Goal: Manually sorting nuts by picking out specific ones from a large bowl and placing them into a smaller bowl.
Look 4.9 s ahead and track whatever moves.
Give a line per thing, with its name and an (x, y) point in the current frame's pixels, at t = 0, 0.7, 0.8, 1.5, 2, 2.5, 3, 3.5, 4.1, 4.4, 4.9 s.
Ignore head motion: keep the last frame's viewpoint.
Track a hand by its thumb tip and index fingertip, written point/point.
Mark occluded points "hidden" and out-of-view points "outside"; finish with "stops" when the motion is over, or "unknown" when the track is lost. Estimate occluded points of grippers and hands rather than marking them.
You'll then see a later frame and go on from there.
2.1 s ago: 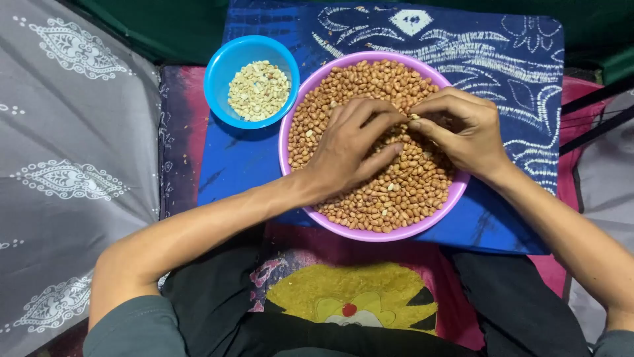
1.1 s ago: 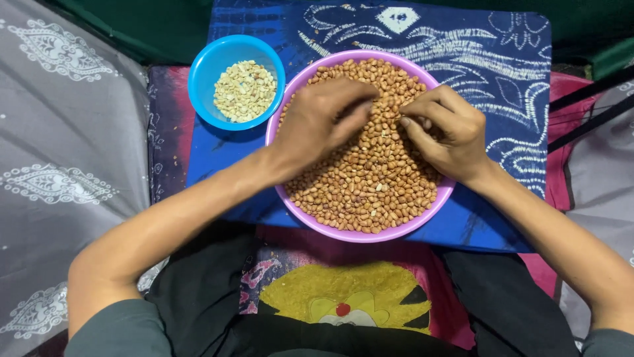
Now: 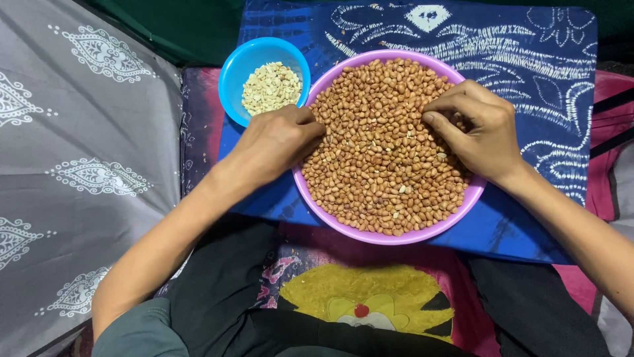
pale split peanut: hidden hidden hidden (428, 121) (342, 98) (268, 77) hidden hidden hidden hidden hidden
left hand: (313, 139)/(309, 136) (262, 82)/(259, 78) (262, 84)/(261, 79) (421, 119)/(425, 88) (372, 95)/(378, 86) (266, 82)/(261, 79) (266, 81)/(260, 71) (362, 151)/(363, 94) (388, 202)/(390, 121) (387, 198)/(382, 113) (379, 148)/(380, 116)
right hand: (429, 117)/(427, 111) (428, 118)/(426, 110) (428, 118)/(425, 110) (430, 127)/(438, 109) (445, 156)/(436, 145) (447, 159)/(438, 146) (448, 160)/(436, 149) (442, 130)/(440, 123) (406, 135)/(407, 135) (375, 154)/(375, 155) (386, 143)/(391, 139)

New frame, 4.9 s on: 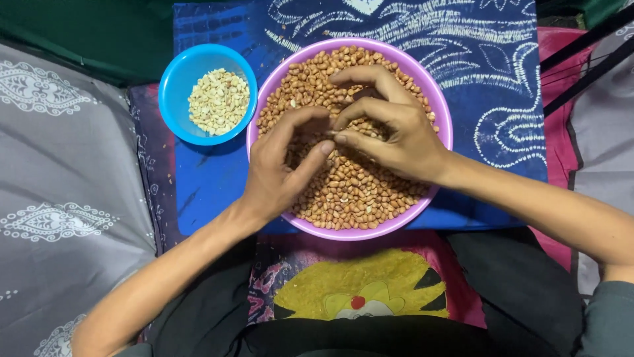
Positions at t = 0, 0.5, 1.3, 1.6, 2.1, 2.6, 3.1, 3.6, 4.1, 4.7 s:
left hand: (331, 145)/(325, 111) (244, 97)/(244, 82) (336, 193)/(355, 122) (304, 150)/(343, 110) (316, 141)/(334, 111) (326, 137)/(303, 77) (311, 132)/(305, 84) (336, 154)/(310, 87) (314, 138)/(304, 87) (311, 134)/(304, 85)
right hand: (337, 138)/(342, 133) (357, 141)/(351, 136) (370, 184)/(350, 101) (386, 128)/(354, 99) (366, 126)/(354, 105) (378, 117)/(380, 80) (348, 98)/(327, 88) (416, 114)/(401, 92) (342, 89)/(327, 107) (348, 94)/(344, 91)

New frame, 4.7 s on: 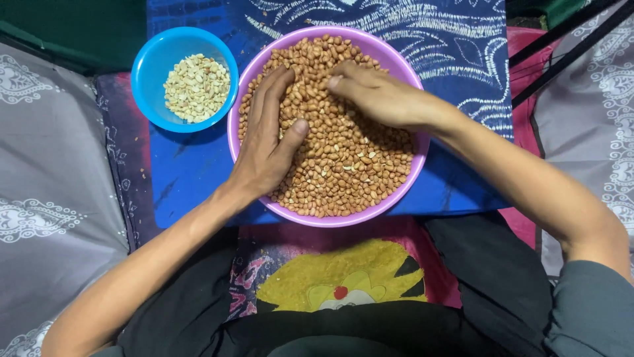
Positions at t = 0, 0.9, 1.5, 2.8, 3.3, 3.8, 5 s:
left hand: (303, 121)/(293, 73) (288, 118)/(288, 74) (289, 119)/(288, 76) (305, 143)/(312, 94) (337, 214)/(333, 136) (318, 160)/(329, 103) (278, 129)/(280, 102)
right hand: (338, 82)/(332, 80) (332, 50)/(313, 33) (332, 45)/(318, 83) (345, 96)/(323, 95) (366, 214)/(364, 110) (377, 121)/(358, 94) (324, 168)/(322, 156)

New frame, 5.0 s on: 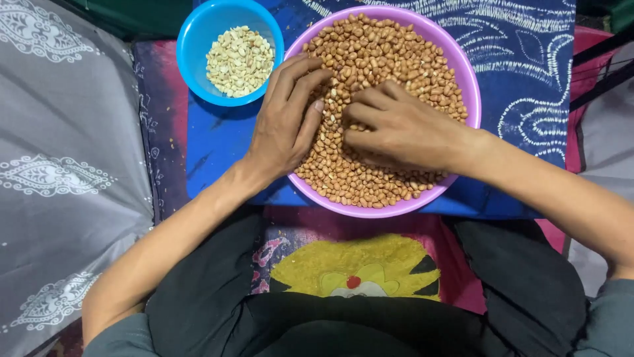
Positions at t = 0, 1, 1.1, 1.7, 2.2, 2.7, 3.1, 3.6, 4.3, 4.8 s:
left hand: (321, 102)/(328, 74) (320, 106)/(320, 63) (321, 106)/(321, 65) (315, 104)/(321, 69) (319, 104)/(326, 76) (321, 107)/(327, 78) (325, 110)/(330, 85) (339, 122)/(333, 68) (341, 137)/(345, 124) (332, 164)/(336, 157)
right hand: (359, 149)/(359, 136) (331, 132)/(336, 111) (342, 137)/(343, 118) (369, 143)/(377, 134) (324, 152)/(325, 142) (379, 93)/(368, 95) (441, 93)/(425, 105) (398, 98)/(392, 56) (391, 102)/(382, 76) (396, 96)/(393, 67)

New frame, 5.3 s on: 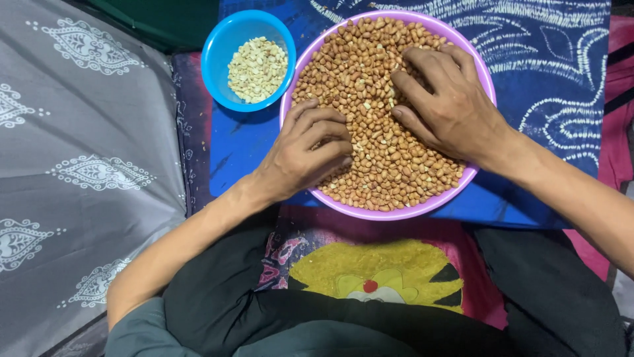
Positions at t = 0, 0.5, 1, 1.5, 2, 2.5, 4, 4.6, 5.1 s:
left hand: (349, 158)/(348, 148) (252, 49)/(242, 49) (261, 57)/(260, 53) (349, 139)/(346, 133) (357, 151)/(366, 144) (357, 137)/(353, 134) (269, 70)/(272, 54) (311, 107)/(315, 97) (317, 102)/(315, 95)

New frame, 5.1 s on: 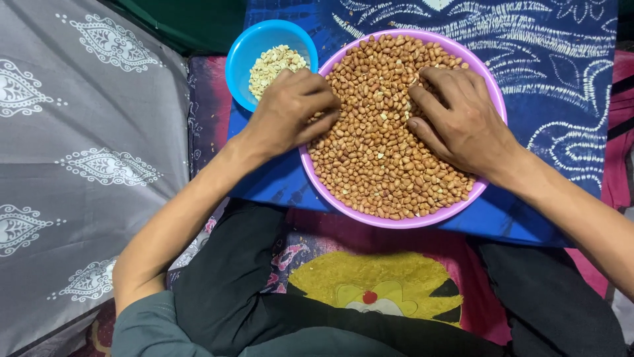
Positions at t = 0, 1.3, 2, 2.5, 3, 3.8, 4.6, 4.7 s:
left hand: (337, 114)/(335, 107) (310, 79)/(305, 74) (271, 62)/(260, 61) (274, 59)/(272, 55) (334, 115)/(331, 112) (332, 101)/(323, 97) (299, 93)/(305, 83) (324, 110)/(324, 105)

